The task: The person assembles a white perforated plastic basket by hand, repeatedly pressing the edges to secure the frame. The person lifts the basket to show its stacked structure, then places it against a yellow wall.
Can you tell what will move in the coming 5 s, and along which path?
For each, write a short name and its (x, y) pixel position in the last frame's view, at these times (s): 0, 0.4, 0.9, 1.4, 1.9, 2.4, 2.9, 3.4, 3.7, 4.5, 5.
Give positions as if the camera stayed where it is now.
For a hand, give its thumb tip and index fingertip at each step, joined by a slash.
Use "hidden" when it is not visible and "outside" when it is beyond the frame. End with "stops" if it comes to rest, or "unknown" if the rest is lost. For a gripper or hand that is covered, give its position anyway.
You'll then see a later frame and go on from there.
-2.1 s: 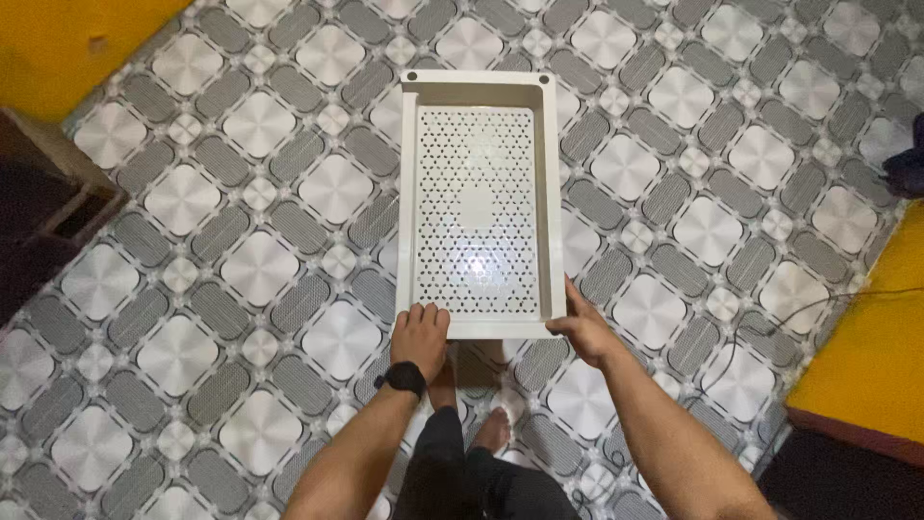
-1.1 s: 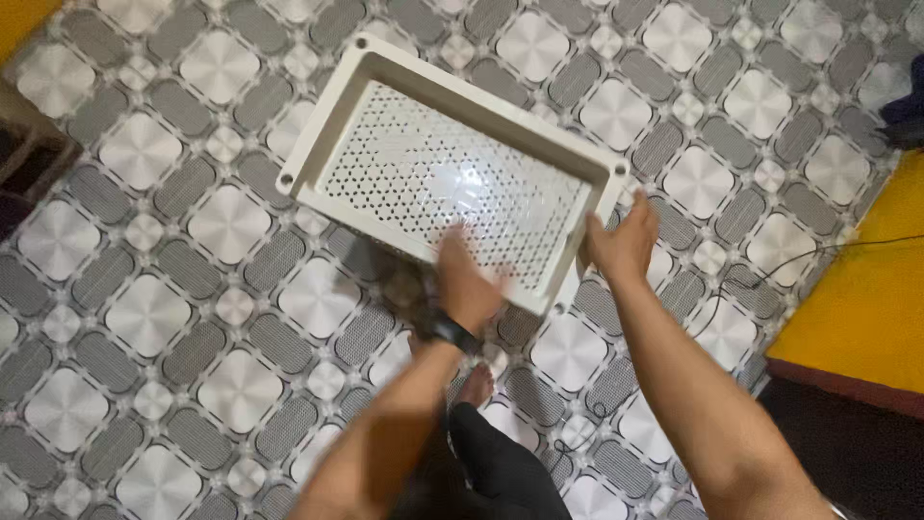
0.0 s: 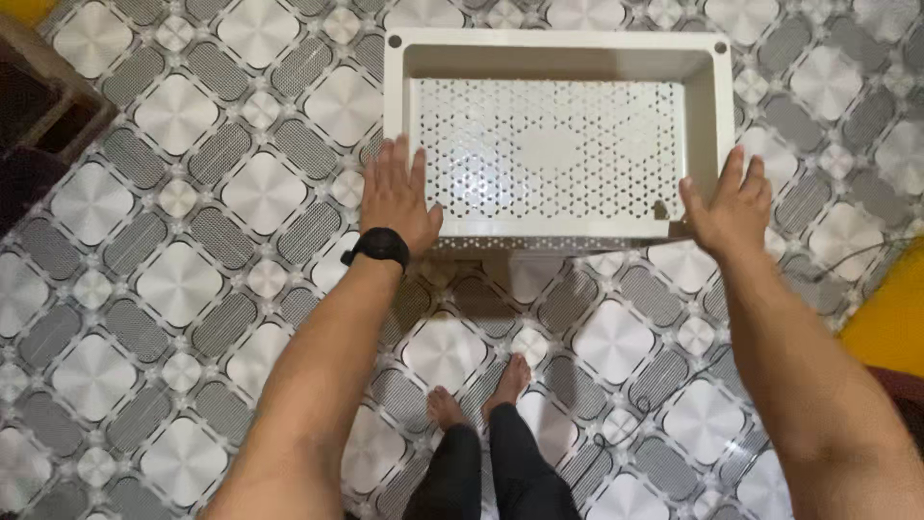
white perforated plastic tiered basket rack: (556, 144) (574, 156) (556, 158) (572, 142) (621, 138) (622, 145) (584, 154) (508, 140) (511, 168) (521, 234) (500, 188)
left hand: (438, 204)/(415, 142) (459, 222)/(439, 156) (439, 233)/(410, 183) (450, 199)/(423, 171) (487, 153)/(460, 139) (467, 156)/(448, 158) (542, 195)/(507, 131) (711, 257)/(734, 230) (588, 253)/(575, 178) (400, 286)/(382, 273) (382, 270)/(371, 256)
right hand: (680, 188)/(740, 151) (558, 226)/(576, 184) (503, 110)/(517, 69) (409, 55)/(425, 84) (566, 234)/(564, 240) (465, 199)/(427, 199) (640, 263)/(674, 268) (625, 240)/(647, 223) (625, 290)/(662, 270) (629, 275)/(636, 263) (627, 210)/(623, 201)

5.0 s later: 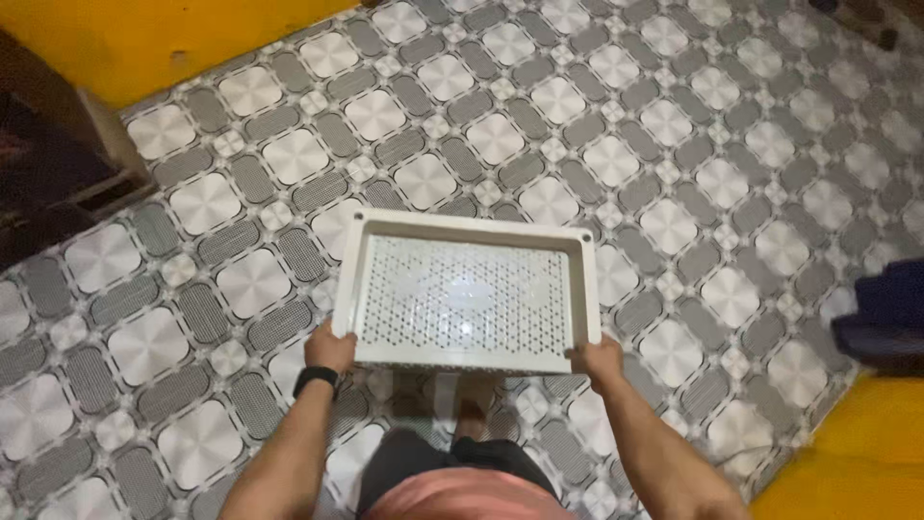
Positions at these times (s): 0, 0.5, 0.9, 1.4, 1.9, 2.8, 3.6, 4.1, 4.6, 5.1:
white perforated plastic tiered basket rack: (466, 295) (318, 214) (232, 177) (210, 140) (176, 163) (188, 129) (124, 144) outside stops
left hand: (348, 341)/(343, 326) (213, 303)/(202, 293) (128, 279)/(118, 268) (114, 252)/(104, 250) (114, 289)/(103, 287) (130, 249)/(119, 244) (99, 275)/(49, 289) (152, 210)/(76, 184) (153, 132)/(76, 89) (147, 129)/(61, 83)
right hand: (577, 349)/(576, 341) (476, 229)/(476, 226) (420, 187)/(419, 177) (392, 162)/(391, 158) (352, 167)/(352, 160) (367, 174)/(370, 169) (315, 161)/(338, 145) (274, 136)/(287, 94) (241, 97)/(253, 54) (238, 93)/(249, 51)

